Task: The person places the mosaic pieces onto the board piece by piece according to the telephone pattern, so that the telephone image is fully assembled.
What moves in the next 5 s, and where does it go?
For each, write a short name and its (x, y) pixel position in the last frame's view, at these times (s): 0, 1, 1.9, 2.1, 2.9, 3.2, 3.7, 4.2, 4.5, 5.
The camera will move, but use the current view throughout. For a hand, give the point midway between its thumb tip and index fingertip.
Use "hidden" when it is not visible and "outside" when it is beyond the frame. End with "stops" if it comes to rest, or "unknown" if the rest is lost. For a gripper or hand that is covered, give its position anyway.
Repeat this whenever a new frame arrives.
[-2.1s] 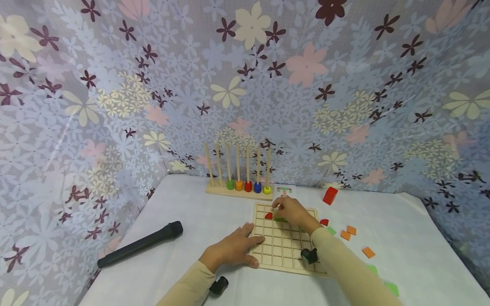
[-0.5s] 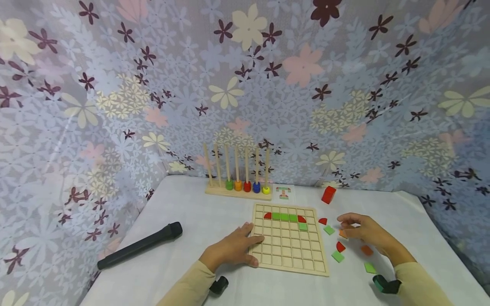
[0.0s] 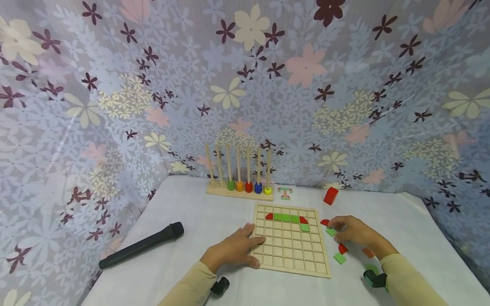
light green square tile: (331, 231) (334, 225) (313, 205) (301, 204) (270, 219) (268, 223) stops
right hand: (336, 232) (335, 224) (316, 203) (306, 203) (276, 220) (275, 223) (277, 223) (309, 209) (330, 207) (360, 225)

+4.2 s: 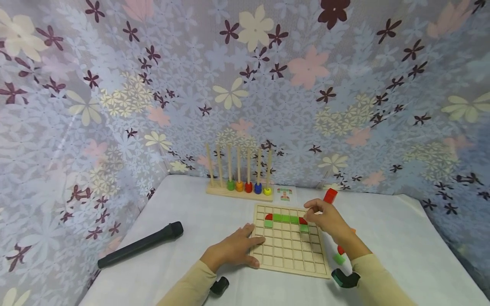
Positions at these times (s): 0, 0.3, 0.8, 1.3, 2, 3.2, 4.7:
orange square tile: (351, 231) (351, 231) (351, 231) (351, 231) (351, 232) (346, 211) (287, 222)
right hand: (309, 210) (329, 208) (359, 226) (365, 229) (358, 232) (349, 211) (292, 221)

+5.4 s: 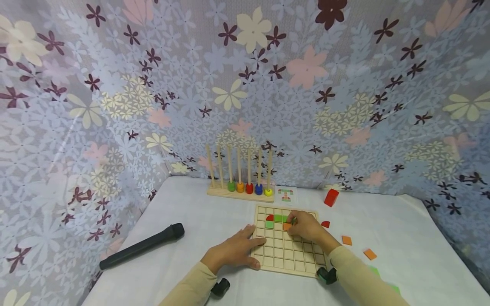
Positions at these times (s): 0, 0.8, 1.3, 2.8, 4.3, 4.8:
orange square tile: (347, 241) (347, 241) (347, 241) (352, 233) (339, 228) (335, 212)
right hand: (293, 227) (361, 218) (363, 232) (359, 233) (344, 228) (336, 208)

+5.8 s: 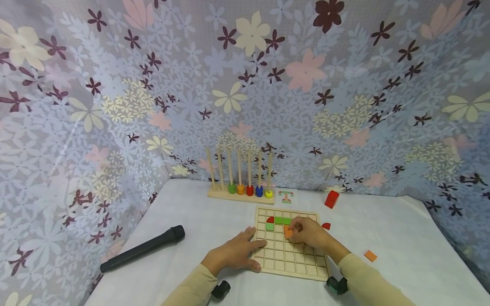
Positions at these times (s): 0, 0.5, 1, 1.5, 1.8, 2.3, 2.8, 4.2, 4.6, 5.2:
orange square tile: (371, 256) (371, 256) (371, 256) (371, 256) (371, 256) (370, 255) (371, 256) (361, 232) (335, 227) (302, 231)
right hand: (294, 233) (295, 237) (314, 224) (369, 234) (370, 244) (367, 253) (371, 256) (361, 228) (338, 224) (305, 230)

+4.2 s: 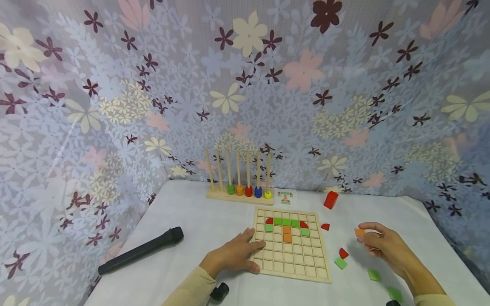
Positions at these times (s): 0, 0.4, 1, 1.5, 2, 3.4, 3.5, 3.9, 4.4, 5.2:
orange square tile: (360, 233) (334, 229) (301, 232) (288, 245) stops
right hand: (360, 228) (337, 225) (304, 231) (293, 244) (294, 245) (334, 219) (332, 221) (331, 227) (336, 224) (326, 215)

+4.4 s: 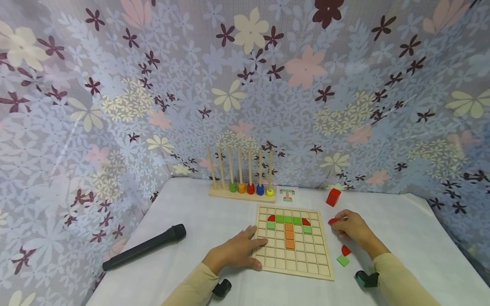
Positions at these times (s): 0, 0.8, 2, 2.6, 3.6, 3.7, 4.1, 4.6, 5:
red quarter-circle tile: (333, 221) (327, 215) (299, 244) stops
red quarter-circle tile: (345, 250) (345, 250) (345, 250) (345, 250) (345, 250) (345, 250) (345, 249) (347, 249) (351, 240)
right hand: (339, 221) (329, 213) (305, 246) (305, 244) (352, 236) (348, 242) (345, 247) (350, 249) (355, 237)

